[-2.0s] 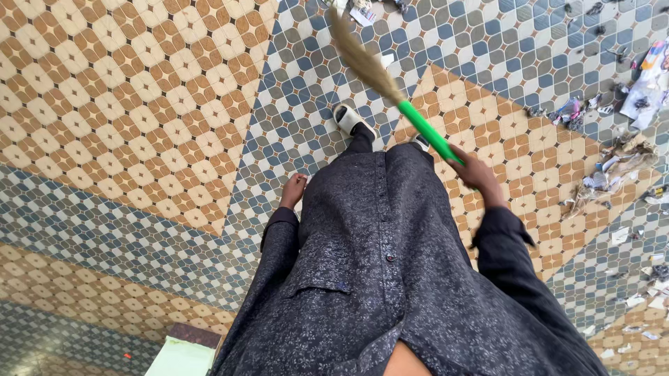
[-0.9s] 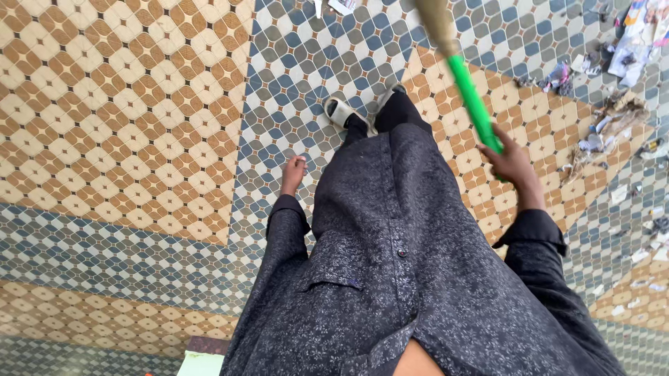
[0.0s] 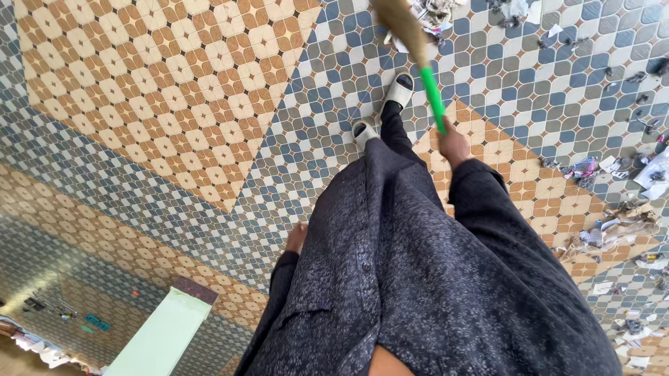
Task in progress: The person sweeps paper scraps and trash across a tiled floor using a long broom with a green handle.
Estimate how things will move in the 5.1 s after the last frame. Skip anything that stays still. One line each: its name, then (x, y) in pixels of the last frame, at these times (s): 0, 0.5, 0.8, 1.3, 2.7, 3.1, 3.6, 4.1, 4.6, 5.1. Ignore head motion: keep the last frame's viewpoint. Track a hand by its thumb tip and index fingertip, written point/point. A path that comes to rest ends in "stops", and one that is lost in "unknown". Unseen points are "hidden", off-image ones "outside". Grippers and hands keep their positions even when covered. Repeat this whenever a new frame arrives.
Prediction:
grass broom with green handle: (424, 67) (561, 114) (496, 94) (395, 85) outside outside (584, 8) outside outside outside
pile of paper scraps and trash: (431, 17) (573, 67) (582, 82) stops
left hand: (310, 215)/(311, 215) (301, 133)/(302, 132) (286, 141)/(283, 143) (249, 82)/(251, 82) (229, 116)/(235, 118) (243, 75)/(241, 80) outside outside outside outside
right hand: (436, 130)/(444, 111) (523, 155)/(540, 149) (482, 182)/(500, 167) (410, 143)/(420, 126) (314, 3)/outside (441, 26)/(457, 10) (536, 67)/(551, 71) (457, 27)/(479, 13) outside outside

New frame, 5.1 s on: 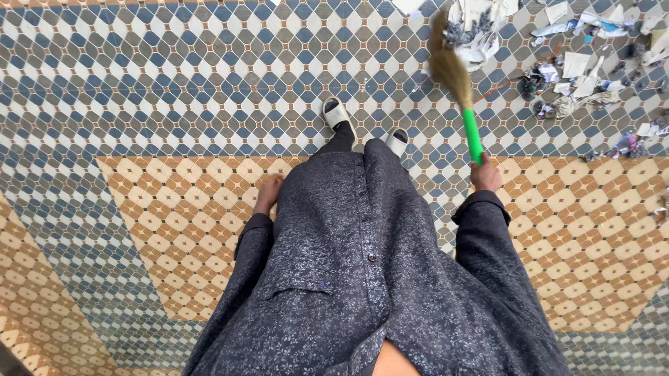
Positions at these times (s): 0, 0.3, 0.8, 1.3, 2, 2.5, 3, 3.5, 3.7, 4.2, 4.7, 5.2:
grass broom with green handle: (466, 106) (529, 117) (438, 76) (279, 43) outside outside outside outside outside (472, 9) outside outside
pile of paper scraps and trash: (573, 81) (564, 64) (573, 47) (573, 47) (573, 47) outside outside outside outside outside outside outside
left hand: (284, 174)/(286, 176) (288, 156)/(288, 152) (299, 135)/(301, 137) (275, 135)/(277, 132) (288, 56)/(289, 62) (294, 71)/(293, 75) outside outside outside outside outside outside
right hand: (470, 158)/(483, 146) (512, 152)/(516, 153) (431, 153)/(451, 139) (331, 71)/(321, 53) (494, 35)/(505, 23) (584, 17)/(597, 17) outside outside outside (436, 84)/(436, 108) (380, 50)/(369, 61) outside

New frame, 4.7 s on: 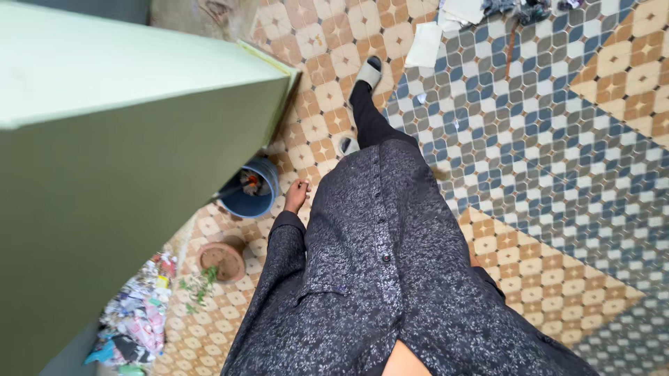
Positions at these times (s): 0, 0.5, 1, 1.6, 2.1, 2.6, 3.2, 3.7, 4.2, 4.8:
grass broom with green handle: (454, 100) (447, 36) outside outside outside outside (445, 61) outside outside outside
pile of paper scraps and trash: (497, 10) outside outside outside outside outside outside outside outside hidden
left hand: (308, 179)/(309, 180) (283, 96)/(286, 98) (281, 73)/(281, 71) outside outside outside outside outside outside outside
right hand: (443, 229)/(444, 237) (434, 89)/(437, 95) outside (431, 1)/(448, 5) outside outside (418, 56)/(410, 72) outside outside outside

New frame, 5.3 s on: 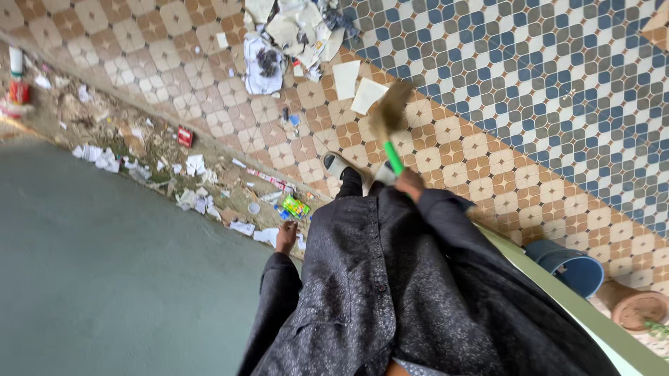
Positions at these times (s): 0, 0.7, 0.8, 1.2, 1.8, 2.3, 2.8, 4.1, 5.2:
grass broom with green handle: (388, 141) (379, 113) (411, 120) (532, 103) outside outside (432, 18) outside outside
pile of paper scraps and trash: (293, 37) (270, 36) (211, 42) stops
left hand: (298, 216)/(297, 217) (298, 210)/(299, 211) (295, 206)/(297, 207) (316, 175)/(313, 177) (366, 181)/(357, 179) (346, 139)/(338, 137) (296, 69)/(297, 77) (265, 31)/(268, 43) outside
right hand: (394, 178)/(402, 171) (432, 171)/(442, 145) (457, 186)/(468, 163) (503, 152)/(505, 156) (422, 24)/(427, 23) outside (464, 68)/(479, 64) (484, 26)/(492, 31) outside

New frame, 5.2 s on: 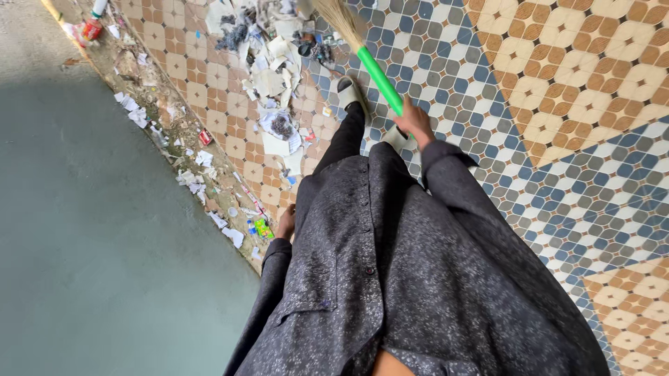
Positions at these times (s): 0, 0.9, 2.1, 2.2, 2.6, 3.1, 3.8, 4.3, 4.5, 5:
grass broom with green handle: (361, 50) (470, 73) outside outside outside outside outside outside outside outside
left hand: (305, 205)/(301, 200) (310, 45)/(310, 48) outside/(317, 6) outside outside outside outside outside outside outside
right hand: (392, 117)/(405, 95) (444, 127)/(452, 133) (554, 57)/(562, 67) (569, 26)/(569, 37) outside outside outside outside outside outside

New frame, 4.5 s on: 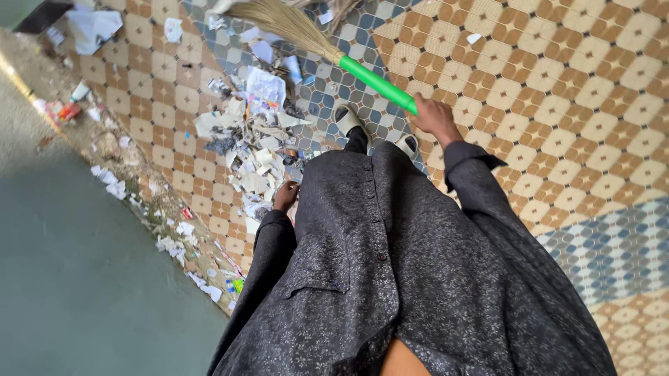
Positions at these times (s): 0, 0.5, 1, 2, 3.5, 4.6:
grass broom with green handle: (341, 61) (494, 134) (480, 63) (370, 100) (395, 214) (268, 25)
left hand: (301, 179)/(299, 179) (310, 120)/(309, 121) (332, 118)/(329, 121) (366, 150)/(363, 152) (445, 244)/(448, 244) (415, 227)/(413, 225)
right hand: (412, 116)/(416, 90) (476, 206)/(484, 209) (468, 122)/(474, 129) (425, 75)/(424, 73) (432, 173)/(411, 174) (309, 28)/(312, 19)

